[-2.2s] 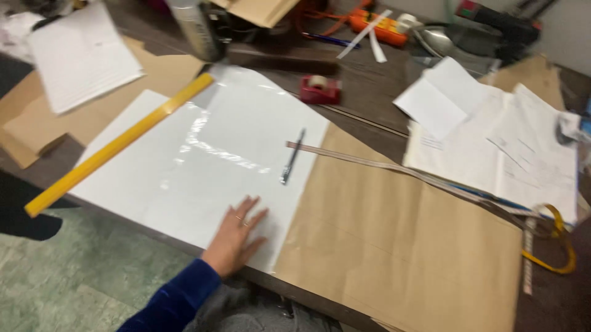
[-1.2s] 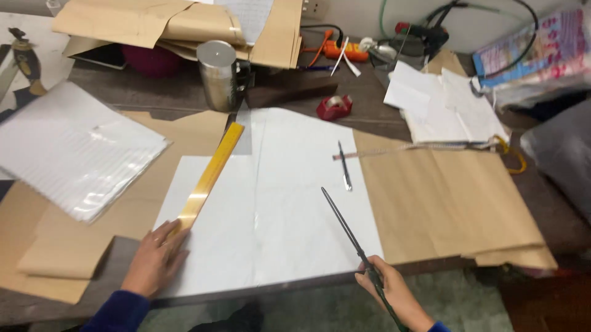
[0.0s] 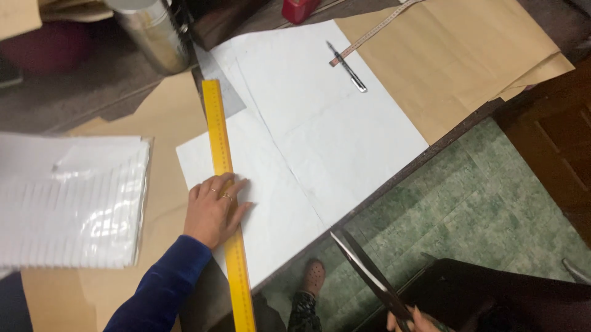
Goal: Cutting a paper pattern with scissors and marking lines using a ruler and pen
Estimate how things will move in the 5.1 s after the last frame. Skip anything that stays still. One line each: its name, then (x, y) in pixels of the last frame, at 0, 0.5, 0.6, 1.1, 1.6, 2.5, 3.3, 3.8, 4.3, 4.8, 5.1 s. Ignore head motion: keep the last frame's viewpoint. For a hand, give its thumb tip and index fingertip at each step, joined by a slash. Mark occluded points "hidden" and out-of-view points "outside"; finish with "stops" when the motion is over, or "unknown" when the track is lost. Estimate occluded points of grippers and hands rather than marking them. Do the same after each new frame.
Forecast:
large green-handled scissors: (388, 297) (383, 301) (385, 306) (383, 309) (375, 301) (358, 289) (353, 284) (352, 284) (341, 263) stops
yellow ruler: (228, 205) (227, 193) (228, 198) (229, 198) (231, 198) (228, 199) (223, 201) (221, 200) (218, 197) (216, 197) (214, 194)
left hand: (250, 204)/(245, 181) (254, 205)/(245, 184) (252, 203)/(244, 184) (249, 188)/(242, 181) (246, 187)/(242, 183) (245, 189)/(240, 184) (244, 190)/(239, 185) (244, 190)/(238, 186) (243, 191)/(238, 186) (242, 186)/(236, 184) (250, 167)/(257, 152)
right hand: (418, 305)/(388, 327) (411, 315)/outside (407, 314)/outside (406, 318)/(374, 330) (388, 309)/(365, 322) (353, 296)/(346, 303) (352, 294)/(354, 312) (350, 290)/(346, 310) (343, 273)/(334, 288) (349, 278)/(348, 264) (357, 286)/(346, 270)

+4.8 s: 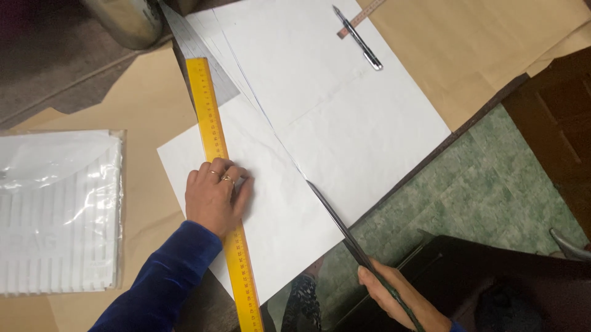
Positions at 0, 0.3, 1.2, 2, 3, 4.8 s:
large green-handled scissors: (362, 258) (359, 257) (352, 240) (333, 215) (319, 202) (322, 196)
yellow ruler: (224, 203) (226, 201) (227, 187) (225, 188) (223, 185) (227, 173)
left hand: (248, 180)/(241, 178) (256, 157)/(263, 139) (254, 156)/(264, 137) (251, 156)/(257, 134) (249, 158)/(254, 133) (239, 118)/(242, 90)
right hand: (376, 280)/(369, 260) (379, 282)/(363, 262) (377, 276)/(364, 244) (313, 230)/(318, 211) (318, 257)/(314, 212) (322, 228)/(317, 213)

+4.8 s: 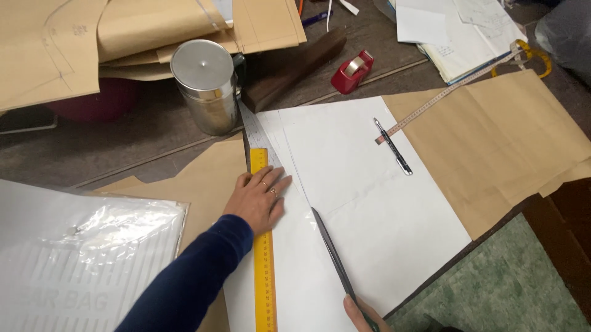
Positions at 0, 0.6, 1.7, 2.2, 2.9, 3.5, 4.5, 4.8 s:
large green-handled scissors: (346, 285) (339, 270) (337, 267) (334, 263) (324, 247) (321, 238) (313, 216) (308, 203)
right hand: (345, 320)/(339, 301) (343, 310)/(340, 280) (339, 272)/(338, 283) (331, 270)/(328, 272) (318, 248)/(315, 251) (316, 239)/(314, 241) (309, 217)/(312, 219) (304, 204)/(310, 208)

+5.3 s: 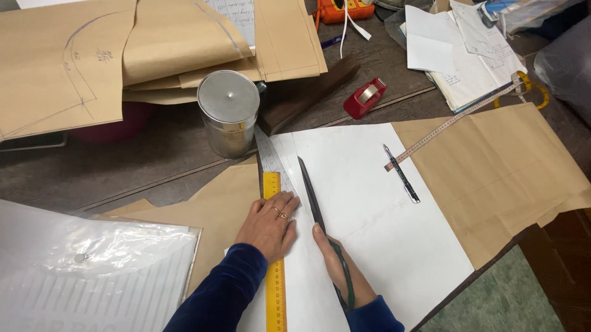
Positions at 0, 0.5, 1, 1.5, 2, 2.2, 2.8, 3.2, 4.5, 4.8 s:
large green-handled scissors: (319, 220) (314, 206) (313, 202) (311, 192) (349, 207) (410, 263) (496, 213) (479, 187) (476, 177) (476, 177)
yellow ruler: (274, 266) (274, 264) (275, 263) (275, 262) (279, 264) (282, 269) (310, 307) (315, 306) (381, 197) (381, 197)
white paper piece with printed back: (294, 267) (294, 267) (294, 267) (294, 267) (294, 267) (294, 267) (294, 267) (294, 267) (246, 216) (519, 183)
left hand: (294, 222)/(297, 197) (294, 223)/(297, 197) (295, 223)/(297, 197) (297, 222)/(298, 197) (296, 224)/(301, 199) (295, 227)/(299, 201) outside/(267, 319) outside (279, 260)/(266, 232) unknown
right hand: (315, 221)/(307, 220) (311, 202)/(306, 208) (311, 199)/(307, 205) (306, 187)/(305, 220) (344, 209)/(342, 234) (400, 272)/(407, 286) (500, 235)/(501, 212) (490, 206)/(483, 181) (509, 177)/(506, 158) outside

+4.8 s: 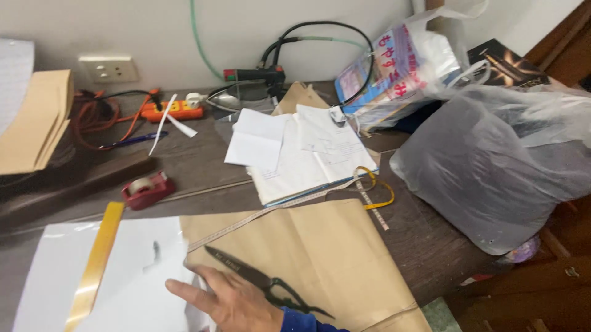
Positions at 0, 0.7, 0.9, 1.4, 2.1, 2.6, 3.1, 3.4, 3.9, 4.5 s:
large green-handled scissors: (261, 280) (261, 280) (261, 280) (266, 278) (415, 218) (406, 213) (404, 208) (401, 206) (405, 204) (400, 205)
yellow ruler: (92, 279) (92, 279) (92, 279) (92, 279) (92, 279) (92, 279) (92, 279) (92, 279) (92, 279) (91, 297)
black pen: (156, 253) (156, 253) (156, 253) (156, 253) (156, 253) (167, 279) (91, 287) (228, 208) (287, 154) (296, 161)
yellow and white measuring tape: (332, 188) (332, 188) (332, 188) (329, 191) (343, 191) (346, 180) stops
white paper piece with printed back: (143, 300) (315, 128) (329, 129) stops
right hand: outside/(174, 283) (354, 132)/(381, 95) (348, 149)/(353, 133) (297, 310)/(281, 276) (416, 233)/(428, 220) (408, 226)/(423, 218) (406, 223)/(421, 216) (405, 223)/(418, 217) (406, 222)/(419, 216) (403, 218)/(417, 218)

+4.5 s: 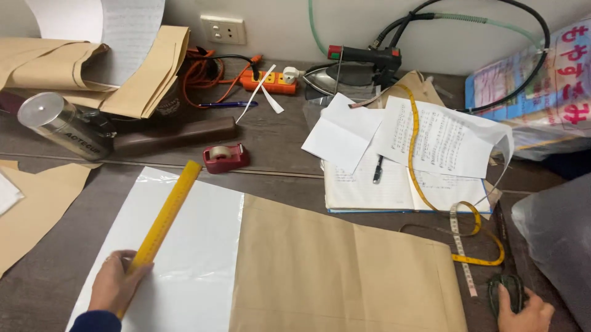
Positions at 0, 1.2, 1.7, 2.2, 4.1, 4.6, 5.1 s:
yellow ruler: (155, 237) (366, 153) stops
brown and white paper pattern: (282, 277) (260, 282) (258, 276) (278, 281) (88, 253) (82, 251) (115, 238)
left hand: (152, 265)/(134, 256) (287, 204)/(278, 179) unknown
right hand: (502, 285)/(525, 294) outside/(464, 323) (437, 320)/(447, 302) (454, 312)/(453, 316) outside/(255, 307) outside/(244, 298) (218, 313)/(195, 283)

